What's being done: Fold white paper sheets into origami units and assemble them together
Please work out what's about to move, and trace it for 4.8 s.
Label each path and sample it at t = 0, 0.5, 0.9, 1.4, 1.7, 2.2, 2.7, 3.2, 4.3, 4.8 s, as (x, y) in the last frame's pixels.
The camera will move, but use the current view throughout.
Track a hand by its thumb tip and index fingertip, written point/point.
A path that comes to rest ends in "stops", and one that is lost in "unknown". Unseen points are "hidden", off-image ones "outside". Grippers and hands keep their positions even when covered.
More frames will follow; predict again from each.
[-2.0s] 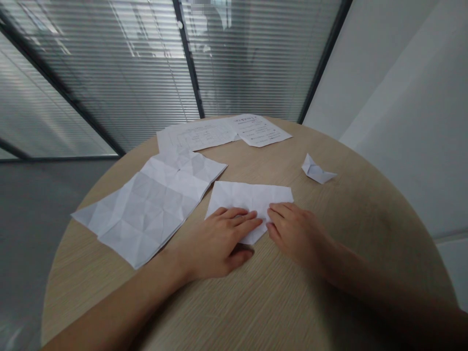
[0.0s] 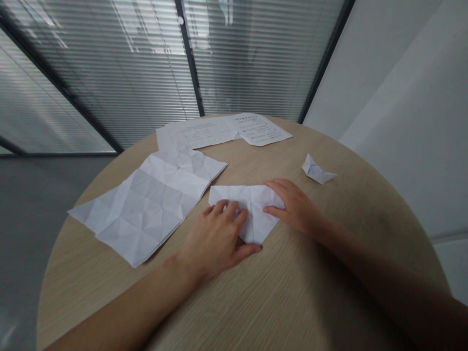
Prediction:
white origami paper sheet: (251, 209) (250, 208) (252, 208) (252, 209) (255, 210) (257, 206) (258, 199) (259, 208) (253, 201) (254, 203)
left hand: (260, 248)/(245, 219) (263, 252)/(248, 223) (261, 251)/(252, 216) (256, 245)/(230, 220) (256, 246)/(231, 220) (245, 221)/(235, 213) (242, 214)/(253, 210) (239, 222)/(243, 219) (241, 221)/(252, 216) (241, 222)/(244, 217)
right hand: (265, 206)/(261, 186) (268, 212)/(251, 210) (272, 223)/(252, 211) (281, 213)/(282, 213) (275, 212)/(272, 186) (282, 198)/(284, 196) (289, 202)/(291, 212) (292, 224)/(285, 226) (276, 217)/(259, 216) (291, 214)/(282, 219)

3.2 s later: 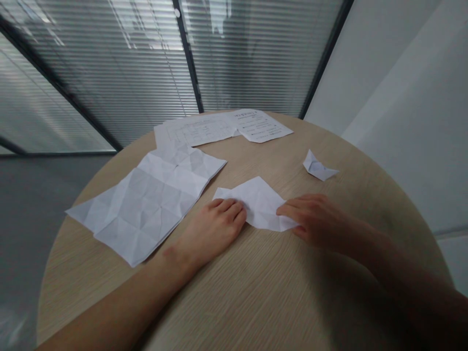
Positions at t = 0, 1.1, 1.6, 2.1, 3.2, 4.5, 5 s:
white origami paper sheet: (259, 206) (253, 199) (254, 201) (273, 190) (268, 194) (256, 218) (256, 220)
left hand: (239, 220)/(243, 217) (241, 219)/(252, 214) (241, 220)/(244, 215) (240, 210)/(248, 203) (250, 217)/(254, 217) (237, 225)/(235, 226) (236, 227)/(250, 230)
right hand: (292, 222)/(285, 224) (276, 214)/(259, 214) (291, 212)/(282, 216) (296, 189)/(288, 181) (259, 208)/(267, 196) (281, 219)/(272, 222) (270, 229)/(262, 237)

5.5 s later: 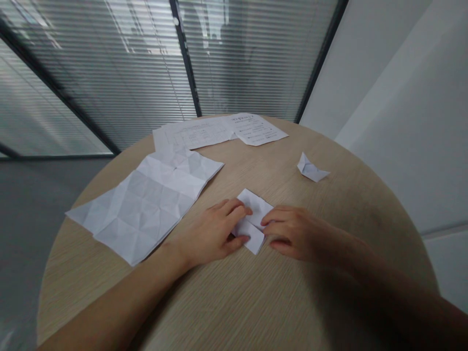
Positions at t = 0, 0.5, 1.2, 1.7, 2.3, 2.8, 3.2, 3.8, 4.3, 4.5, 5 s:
white origami paper sheet: (252, 221) (254, 220) (255, 210) (265, 231) (262, 226) (260, 232) (255, 235) (256, 234) (255, 225) stops
left hand: (244, 237)/(252, 223) (251, 258)/(252, 227) (243, 212)/(241, 201) (234, 231)/(259, 223) (255, 245)/(249, 221) (250, 246)/(260, 232) (237, 245)/(241, 247) (245, 242)/(256, 242) (249, 248)/(249, 236) (250, 245)/(245, 237) (239, 216)/(242, 215)
right hand: (271, 239)/(266, 242) (272, 215)/(264, 216) (271, 203)/(266, 198) (267, 206)/(256, 198) (270, 232)/(270, 228) (270, 237)/(264, 242) (272, 248)/(259, 254) (280, 250)/(267, 250) (271, 242)/(261, 221) (271, 241)/(262, 221) (269, 213)/(269, 221)

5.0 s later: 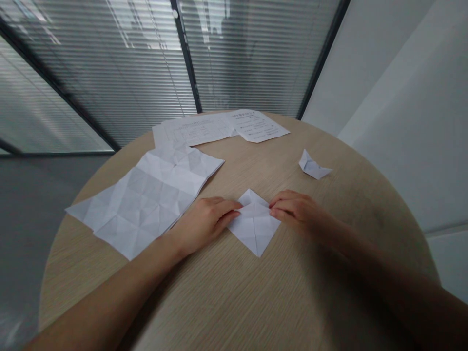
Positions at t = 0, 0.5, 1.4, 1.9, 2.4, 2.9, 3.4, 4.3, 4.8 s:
white origami paper sheet: (254, 222) (253, 218) (253, 219) (255, 200) (252, 210) (253, 208) (255, 220) (256, 218) (249, 226)
left hand: (238, 213)/(242, 213) (235, 212)/(245, 207) (235, 211)/(241, 196) (227, 199)/(231, 204) (229, 210)/(237, 213) (229, 207)/(238, 189) (235, 217)/(234, 220) (252, 222)/(246, 193) (237, 196)/(241, 201)
right hand: (269, 211)/(270, 218) (269, 208)/(259, 199) (272, 212)/(267, 209) (281, 195)/(273, 203) (273, 206)/(267, 207) (273, 205)/(265, 189) (272, 217)/(265, 220) (259, 217)/(263, 212) (254, 218)/(268, 229)

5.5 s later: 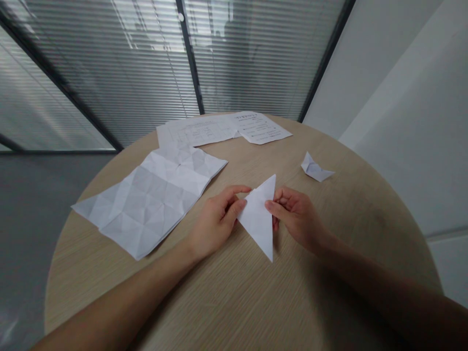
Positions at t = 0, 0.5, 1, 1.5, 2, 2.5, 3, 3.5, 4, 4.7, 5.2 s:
white origami paper sheet: (260, 215) (262, 210) (259, 210) (262, 206) (257, 206) (254, 218) (257, 205) (257, 205) (256, 210) (256, 202) (254, 201)
left hand: (246, 202)/(251, 198) (271, 234)/(254, 214) (263, 224)/(249, 208) (249, 219)/(248, 205) (242, 212)/(245, 207) (240, 213)/(243, 210) (244, 206)/(254, 201) (250, 218)/(250, 207) (250, 209)/(244, 198) (248, 210)/(250, 208) (250, 207)/(248, 209)
right hand: (262, 203)/(274, 212) (259, 208)/(260, 202) (256, 215)/(257, 198) (262, 214)/(262, 205) (262, 216)/(257, 201) (267, 215)/(259, 202) (271, 207)/(264, 206) (270, 215)/(267, 208) (264, 211)/(268, 198) (272, 207)/(268, 207) (263, 212)/(270, 217)

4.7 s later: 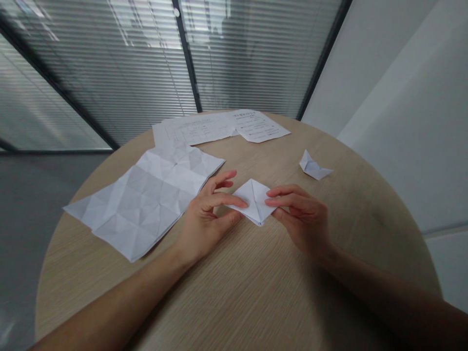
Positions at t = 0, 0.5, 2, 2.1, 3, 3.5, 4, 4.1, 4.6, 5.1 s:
left hand: (245, 210)/(247, 207) (247, 207)/(245, 209) (251, 208)/(249, 199) (256, 214)/(255, 200) unknown
right hand: (269, 206)/(265, 206) (261, 211)/(267, 216) (251, 219)/(248, 200) (253, 215)/(252, 201) (263, 205)/(260, 203) (256, 215)/(257, 218) (255, 213)/(256, 208) (256, 212)/(257, 206) (258, 214)/(255, 210) (260, 211)/(263, 199)

